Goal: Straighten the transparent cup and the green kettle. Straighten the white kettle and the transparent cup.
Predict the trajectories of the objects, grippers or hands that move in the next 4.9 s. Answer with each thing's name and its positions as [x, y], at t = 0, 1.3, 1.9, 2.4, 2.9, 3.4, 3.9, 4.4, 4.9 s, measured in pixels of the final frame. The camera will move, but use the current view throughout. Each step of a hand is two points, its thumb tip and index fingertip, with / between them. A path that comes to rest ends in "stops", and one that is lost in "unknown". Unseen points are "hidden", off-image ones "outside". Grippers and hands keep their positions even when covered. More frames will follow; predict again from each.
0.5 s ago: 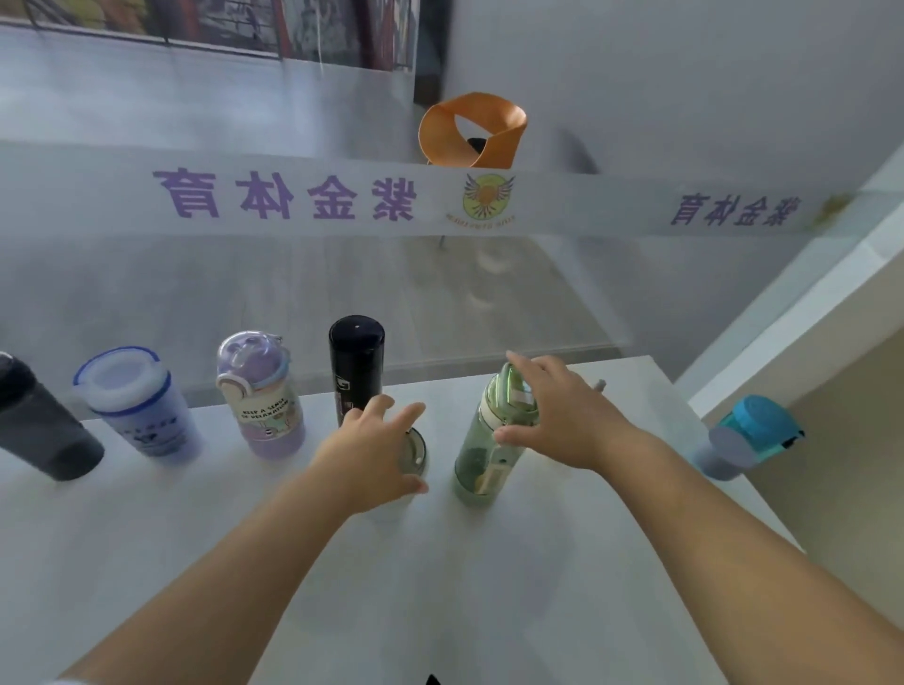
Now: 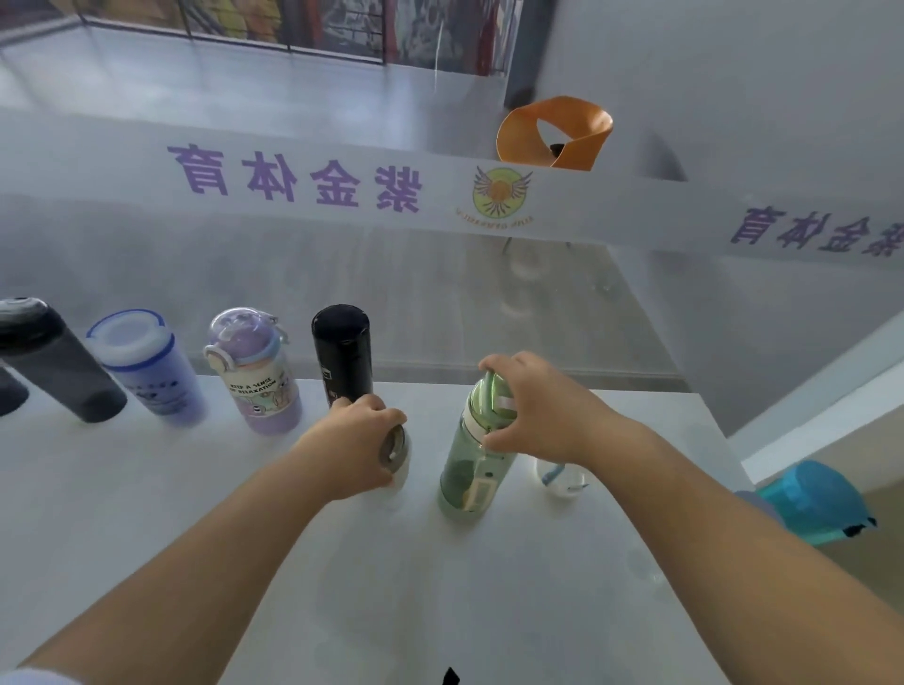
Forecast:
transparent cup with beige sleeve and olive lid: [393, 455] [438, 401] [440, 395] stops
green flip-top water bottle: [477, 449] [517, 383] [524, 371] stops
small white kettle with loop handle: [561, 475] [561, 475] [561, 475] [561, 475] [561, 475] [578, 452] [606, 422] [621, 403] [640, 400]
clear bottle with gray cap: [650, 562] [650, 562] [650, 562] [650, 562] [650, 562] [779, 491] [741, 414] [714, 395] [704, 403]
left hand: [394, 466]/[405, 417] [455, 400]/[457, 347] [459, 389]/[455, 368] [552, 461]/[545, 434] [613, 479]/[607, 396] [611, 478]/[592, 421] [616, 434]/[605, 397] [617, 415]/[607, 380] [624, 410]/[607, 367]
right hand: [484, 435]/[477, 357] [521, 366]/[513, 295] [577, 341]/[575, 296] [708, 465]/[704, 418] [758, 550]/[726, 471] [743, 485]/[709, 436] [723, 406]/[702, 368] [709, 386]/[695, 358] [702, 390]/[696, 338]

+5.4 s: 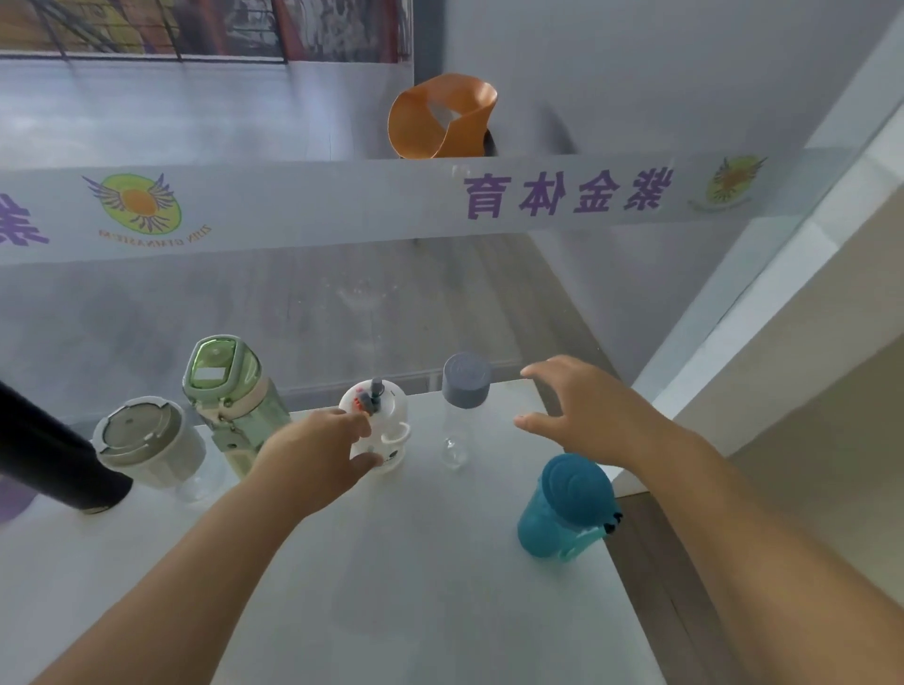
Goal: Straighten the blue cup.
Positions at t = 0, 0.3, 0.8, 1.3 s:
teal blue cup with strap: [566, 507] [561, 512] [544, 483] [531, 420]
left hand: [382, 449]/[370, 428] [421, 475]/[406, 450] [426, 473]/[412, 448] [418, 461]/[403, 438]
right hand: [510, 411]/[515, 362] [544, 512]/[547, 437] [544, 475]/[539, 425] [530, 406]/[536, 373]

